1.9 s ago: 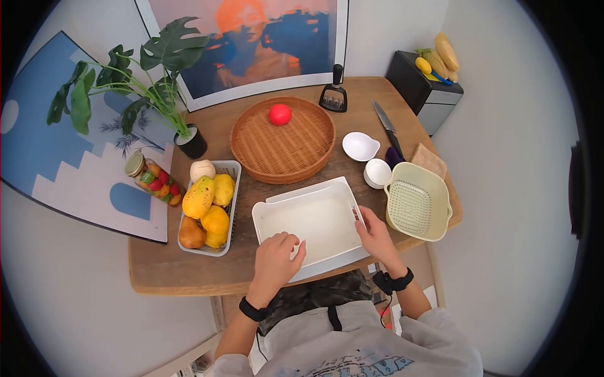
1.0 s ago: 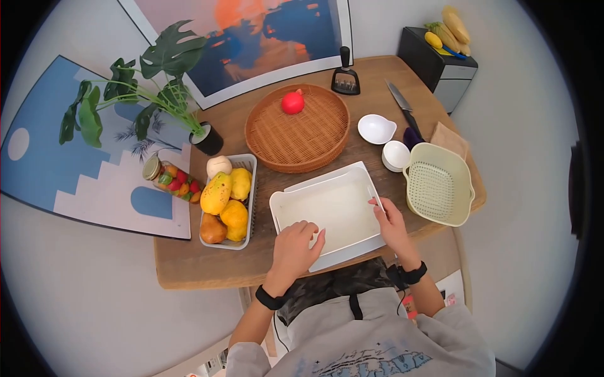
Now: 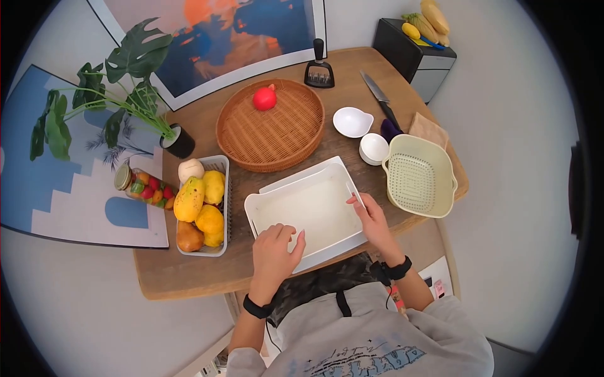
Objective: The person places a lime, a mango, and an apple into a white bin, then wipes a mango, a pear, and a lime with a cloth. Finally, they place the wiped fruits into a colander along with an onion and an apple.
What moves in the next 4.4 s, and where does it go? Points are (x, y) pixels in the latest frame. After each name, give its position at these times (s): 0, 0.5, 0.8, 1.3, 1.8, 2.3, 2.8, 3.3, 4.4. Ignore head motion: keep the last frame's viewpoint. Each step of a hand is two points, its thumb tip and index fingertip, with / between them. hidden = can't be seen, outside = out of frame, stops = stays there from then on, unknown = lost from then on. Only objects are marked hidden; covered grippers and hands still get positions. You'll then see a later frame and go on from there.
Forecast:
white plastic bin: (304, 211) (304, 211) (304, 211) (306, 213) (303, 214) (313, 212) (364, 178) (400, 131) (414, 88)
left hand: (301, 234)/(293, 237) (300, 234)/(293, 238) (299, 235)/(293, 239) (267, 244)/(256, 232) (260, 239)/(259, 251) (260, 241)/(260, 253) (306, 200)/(303, 214) (354, 128)/(348, 132) (281, 258)/(276, 253)
right hand: (355, 203)/(349, 202) (355, 203)/(349, 202) (355, 204)/(350, 203) (353, 203)/(349, 203) (353, 200)/(350, 206) (371, 201)/(363, 206) (426, 169)/(409, 167) (445, 119)/(449, 132) (444, 91)/(437, 98)

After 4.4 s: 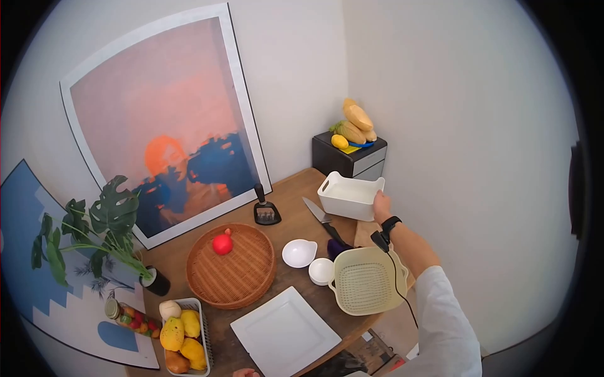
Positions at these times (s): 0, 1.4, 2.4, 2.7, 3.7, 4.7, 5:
tan cloth: (368, 235) (368, 235) (368, 235) (368, 235) (379, 230) (352, 234) (273, 322)
black-handled kitchen knife: (324, 221) (321, 215) (309, 229) stops
left hand: (256, 374)/(252, 370) outside outside outside outside outside outside
right hand: (378, 188)/(374, 196) (328, 231)/(330, 229) (343, 220)/(348, 220) (377, 234)/(384, 231) (388, 234)/(392, 218) (360, 226)/(358, 219) (277, 315)/(275, 307)

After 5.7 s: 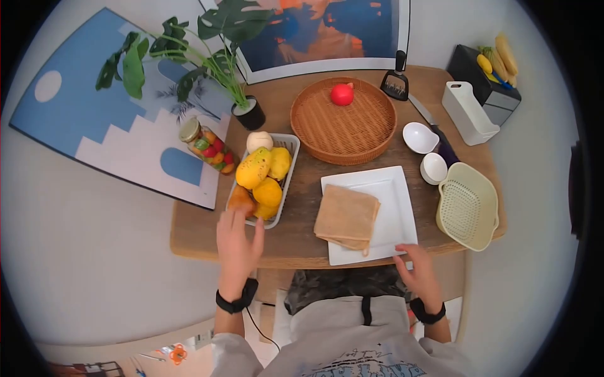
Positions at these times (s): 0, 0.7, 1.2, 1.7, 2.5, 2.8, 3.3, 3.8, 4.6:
tan cloth: (347, 218) (347, 218) (347, 218) (347, 218) (352, 225) (351, 227) stops
speckled yellow-green mango: (254, 168) (278, 176) (351, 227) (355, 222) (356, 225) stops
left hand: (261, 222)/(251, 207) (287, 199)/(268, 170) (350, 241)/(343, 213) (353, 239)/(347, 207) (348, 239)/(346, 210) (349, 239)/(344, 208) (349, 242)/(345, 212) (352, 247)/(349, 215) (351, 242)/(347, 214)
right hand: (397, 259)/(399, 248) (393, 264)/(395, 253) (368, 243)/(365, 220) (357, 238)/(361, 209) (360, 236)/(363, 211) (361, 234)/(364, 210) (360, 236)/(362, 212) stops

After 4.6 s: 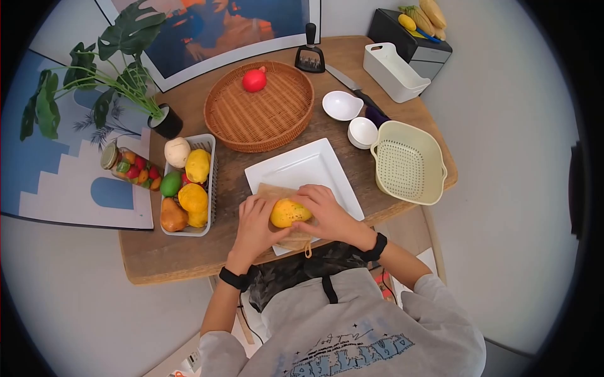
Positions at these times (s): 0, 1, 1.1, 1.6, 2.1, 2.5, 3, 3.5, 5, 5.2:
tan cloth: (286, 216) (286, 217) (286, 217) (285, 218) (287, 220) (288, 222) (288, 222) (287, 222) (296, 225) (296, 226)
speckled yellow-green mango: (291, 212) (290, 215) (288, 215) (288, 219) (291, 221) (294, 222) (292, 219) (291, 226) (298, 213) (299, 213)
left hand: (290, 228)/(278, 200) (288, 233)/(276, 202) (287, 234)/(274, 202) (289, 235)/(275, 204) (289, 237)/(278, 206) (289, 238)/(279, 207) (290, 236)/(278, 205) (291, 241)/(277, 213) (293, 234)/(276, 205) (294, 234)/(276, 205)
right hand: (296, 224)/(292, 198) (296, 222)/(295, 202) (295, 223)/(293, 202) (295, 225)/(291, 202) (295, 228)/(292, 204) (296, 230)/(298, 205) (297, 231)/(298, 205) (298, 237)/(297, 210) (305, 230)/(303, 201) (304, 231)/(303, 202)

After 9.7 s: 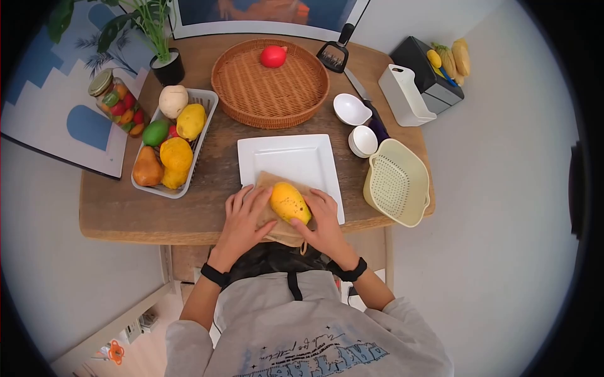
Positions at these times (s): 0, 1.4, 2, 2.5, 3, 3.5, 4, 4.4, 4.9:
tan cloth: (282, 211) (284, 208) (285, 208) (288, 204) (288, 204) (288, 204) (288, 204) (288, 204) (288, 199)
speckled yellow-green mango: (290, 204) (301, 171) (251, 63) stops
round golden-yellow fruit: (176, 154) (176, 154) (176, 154) (176, 154) (176, 156) (170, 151) (282, 207) (281, 213) (282, 213)
left hand: (273, 223)/(268, 189) (273, 223)/(263, 190) (271, 222)/(261, 193) (196, 184)/(187, 159) (188, 168)/(171, 141) (182, 168)/(165, 135) (279, 225)/(279, 189) (280, 221)/(276, 193) (274, 226)/(278, 200)
right hand: (294, 221)/(303, 196) (305, 187)/(313, 159) (316, 187)/(318, 177) (280, 243)/(288, 247) (274, 260)/(282, 261) (278, 255)/(282, 250) (290, 236)/(300, 210) (283, 232)/(294, 204) (284, 229)/(291, 201)

